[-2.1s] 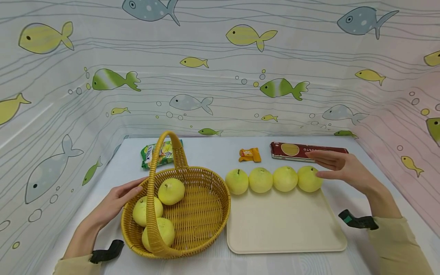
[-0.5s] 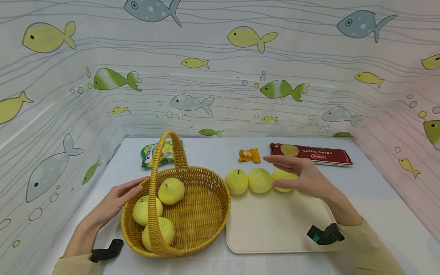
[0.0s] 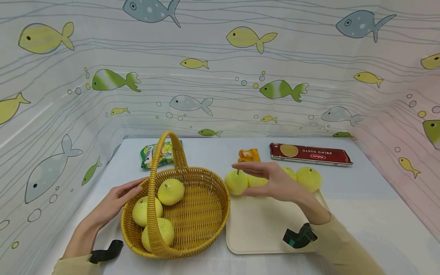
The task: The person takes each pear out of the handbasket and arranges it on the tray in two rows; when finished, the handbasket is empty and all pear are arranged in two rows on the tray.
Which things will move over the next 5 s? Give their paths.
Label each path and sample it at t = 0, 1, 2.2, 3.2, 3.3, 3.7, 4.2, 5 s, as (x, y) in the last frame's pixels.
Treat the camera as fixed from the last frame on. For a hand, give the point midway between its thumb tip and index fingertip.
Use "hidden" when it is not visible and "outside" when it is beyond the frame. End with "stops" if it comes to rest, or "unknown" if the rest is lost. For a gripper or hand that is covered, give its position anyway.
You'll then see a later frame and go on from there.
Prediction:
right hand: (235, 180) (183, 207) (159, 228) (159, 233) (159, 234) (159, 233) (160, 234) (161, 236)

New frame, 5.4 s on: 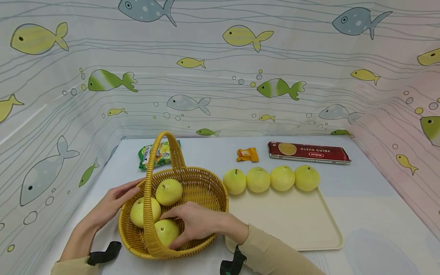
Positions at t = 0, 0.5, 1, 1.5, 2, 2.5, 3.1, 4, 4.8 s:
yellow-green pear: (164, 235) (165, 234) (166, 232) (167, 221) (175, 211) (181, 206) (190, 197) (200, 186) (212, 181)
right hand: (159, 237) (160, 237) (159, 235) (162, 222) (170, 212) (177, 205) (185, 198) (196, 184) (210, 179)

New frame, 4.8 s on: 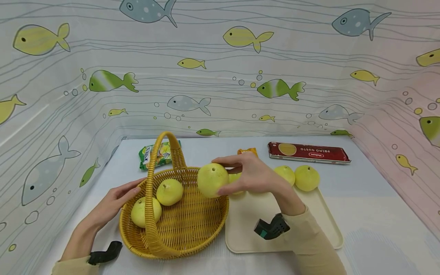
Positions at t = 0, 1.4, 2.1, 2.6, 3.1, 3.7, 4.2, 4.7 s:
yellow-green pear: (213, 180) (253, 180) (247, 194) (244, 203) (244, 208) (245, 210) (243, 205) (241, 205)
right hand: (210, 178) (252, 180) (245, 194) (241, 203) stops

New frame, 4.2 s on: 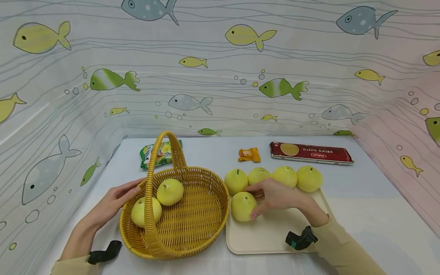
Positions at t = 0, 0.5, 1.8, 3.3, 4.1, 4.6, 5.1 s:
right hand: (242, 206) (244, 207) (245, 200) (245, 184) (232, 182) (204, 180) (179, 183)

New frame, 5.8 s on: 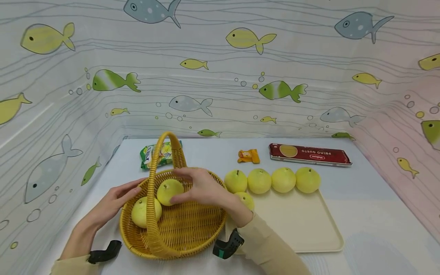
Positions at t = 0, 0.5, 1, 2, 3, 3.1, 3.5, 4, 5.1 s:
yellow-green pear: (170, 192) (170, 192) (170, 193) (171, 195) (171, 198) (171, 198) (173, 198) (174, 198) (179, 186)
right hand: (164, 186) (163, 188) (166, 192) (167, 194) (167, 196) (167, 197) (168, 196) (168, 197) (174, 185)

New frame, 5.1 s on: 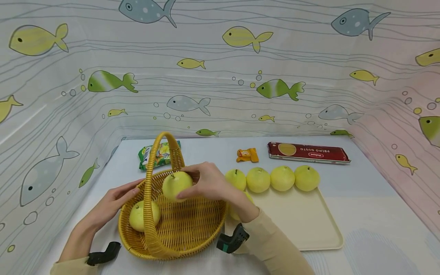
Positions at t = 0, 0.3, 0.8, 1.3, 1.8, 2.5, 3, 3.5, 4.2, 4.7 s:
yellow-green pear: (177, 186) (183, 181) (194, 172) (202, 167) (208, 162) (225, 172) (239, 183) (253, 183) (270, 183) (272, 184)
right hand: (172, 186) (178, 179) (190, 170) (200, 163) (206, 158) (225, 168) (239, 179) (253, 178) (271, 179) (273, 180)

